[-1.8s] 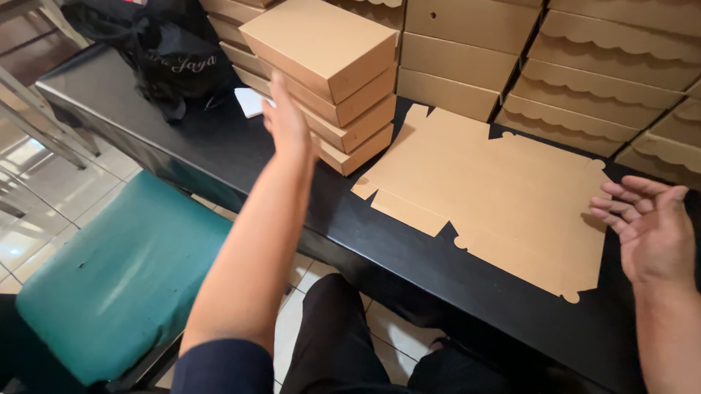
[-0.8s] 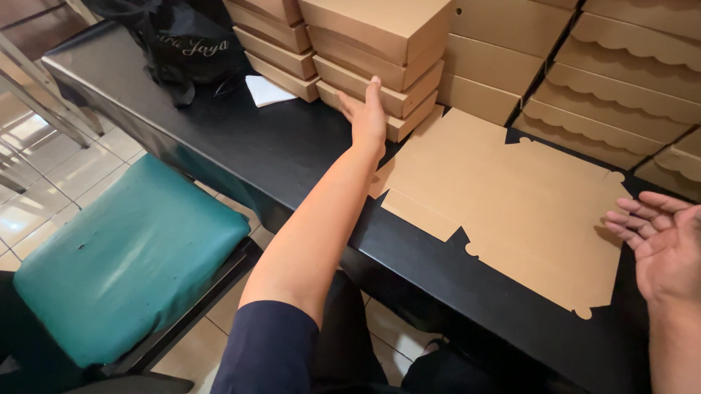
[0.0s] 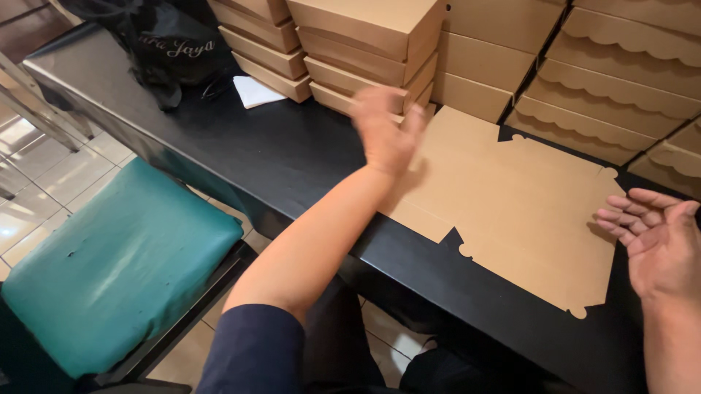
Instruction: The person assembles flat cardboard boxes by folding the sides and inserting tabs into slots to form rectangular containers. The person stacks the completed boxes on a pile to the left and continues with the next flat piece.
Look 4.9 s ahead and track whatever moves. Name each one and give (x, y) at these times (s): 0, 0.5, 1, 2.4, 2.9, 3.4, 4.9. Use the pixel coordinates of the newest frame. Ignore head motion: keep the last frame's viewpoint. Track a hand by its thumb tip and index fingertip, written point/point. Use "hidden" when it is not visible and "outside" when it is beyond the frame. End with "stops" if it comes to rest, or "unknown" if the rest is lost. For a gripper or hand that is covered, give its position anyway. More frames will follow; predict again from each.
flat die-cut cardboard box blank: (495, 204) (484, 205) (484, 206) (484, 206) (484, 206) (508, 207) (557, 193)
left hand: (417, 113)/(401, 95) (418, 134)/(428, 102) (387, 111)/(390, 89) (265, 61)/(261, 54) (389, 132)/(381, 134) (426, 177)/(406, 140) (570, 210)/(582, 167)
right hand: (695, 207)/(635, 204) (692, 206)/(632, 207) (683, 207)/(633, 204) (655, 201)/(614, 199) (676, 204)/(623, 201) outside/(680, 211) (690, 240)/(699, 201)

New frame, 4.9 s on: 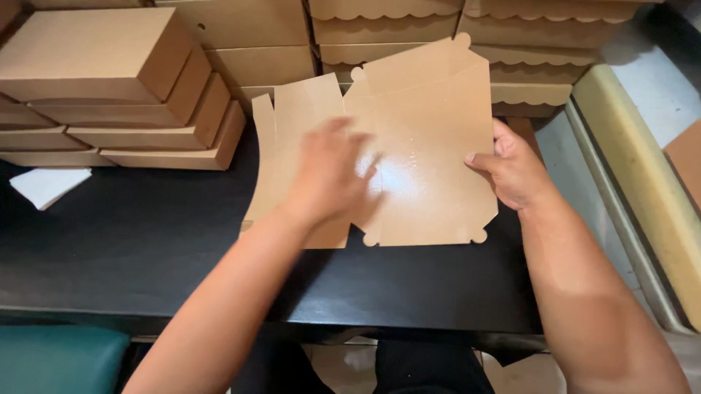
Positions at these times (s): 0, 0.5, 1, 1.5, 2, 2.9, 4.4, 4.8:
flat die-cut cardboard box blank: (378, 159) (363, 179) (357, 185) (356, 185) (358, 177) (366, 194) (376, 163) (372, 151)
left hand: (377, 178)/(366, 138) (420, 224)/(423, 161) (427, 229)/(433, 164) (431, 228)/(419, 165) (441, 233)/(436, 188) (370, 149)/(326, 93) (279, 107)/(269, 97) (270, 108)/(260, 98)
right hand: (468, 158)/(461, 124) (481, 132)/(445, 138) (467, 138)/(429, 146) (438, 158)/(431, 145) (452, 144)/(439, 137) (457, 144)/(458, 144) (482, 128)/(475, 137) (472, 133)/(467, 143)

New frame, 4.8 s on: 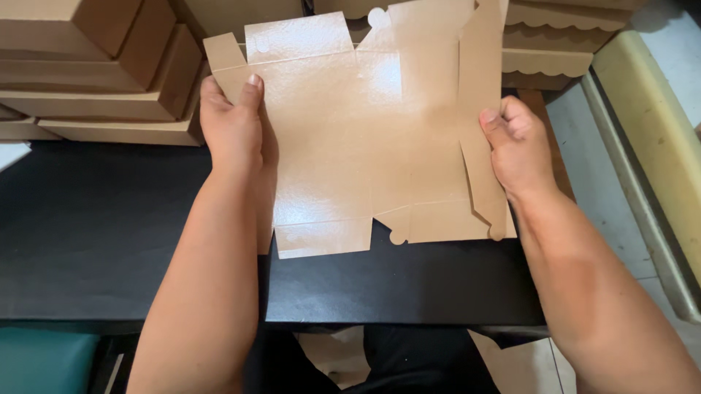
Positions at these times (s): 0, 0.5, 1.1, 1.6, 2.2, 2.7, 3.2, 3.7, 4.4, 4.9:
flat die-cut cardboard box blank: (369, 129) (355, 131) (351, 124) (350, 121) (354, 128) (350, 121) (361, 130) (377, 157) (403, 160) (411, 124)
left hand: (254, 79)/(241, 65) (241, 80)/(230, 73) (230, 80)/(221, 73) (234, 77)/(222, 68) (240, 79)/(227, 68) (234, 77)/(221, 66) (252, 83)/(239, 68) (279, 89)/(268, 73) (308, 124)/(311, 100) (313, 118)/(313, 94)
right hand: (481, 111)/(474, 121) (475, 121)/(467, 129) (467, 147)/(449, 140) (470, 175)/(458, 148) (467, 176)/(454, 138) (463, 162)/(457, 165) (475, 130)/(469, 129) (492, 111)/(495, 114) (539, 92)/(529, 100) (530, 120)/(505, 112)

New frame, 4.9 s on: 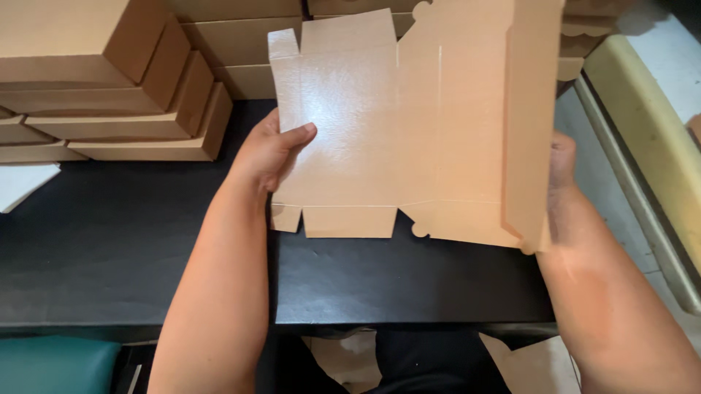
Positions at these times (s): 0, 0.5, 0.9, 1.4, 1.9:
flat die-cut cardboard box blank: (407, 129) (420, 139) (424, 141) (423, 149) (427, 172)
left hand: (313, 128)/(313, 104) (328, 133)/(328, 113) (332, 136)/(330, 114) (333, 138)/(332, 116) (355, 150)/(356, 125)
right hand: (523, 121)/(498, 114) (551, 107)/(513, 106) (571, 95)/(502, 94) (576, 103)/(516, 107) (517, 111)/(460, 116)

